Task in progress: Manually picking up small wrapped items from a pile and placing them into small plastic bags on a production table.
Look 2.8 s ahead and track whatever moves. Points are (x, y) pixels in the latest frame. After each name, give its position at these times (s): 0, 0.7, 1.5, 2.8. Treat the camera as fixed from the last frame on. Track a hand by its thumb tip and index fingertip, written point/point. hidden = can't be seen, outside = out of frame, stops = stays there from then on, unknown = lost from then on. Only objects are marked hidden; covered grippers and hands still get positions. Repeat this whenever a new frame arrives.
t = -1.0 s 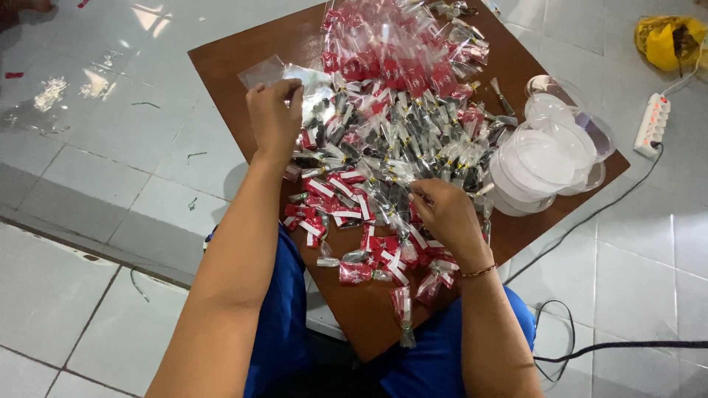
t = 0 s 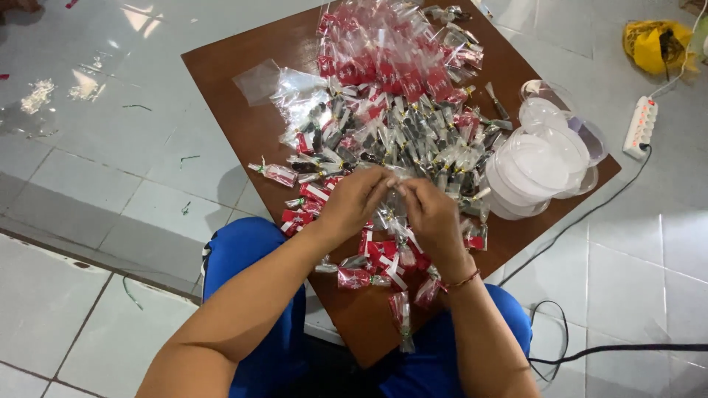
left hand: (393, 184)/(396, 183) (390, 185)/(391, 193) (386, 177)/(385, 185) (372, 171)/(375, 186)
right hand: (400, 192)/(398, 192) (387, 205)/(386, 206) (389, 196)/(385, 201) (386, 207)/(382, 196)

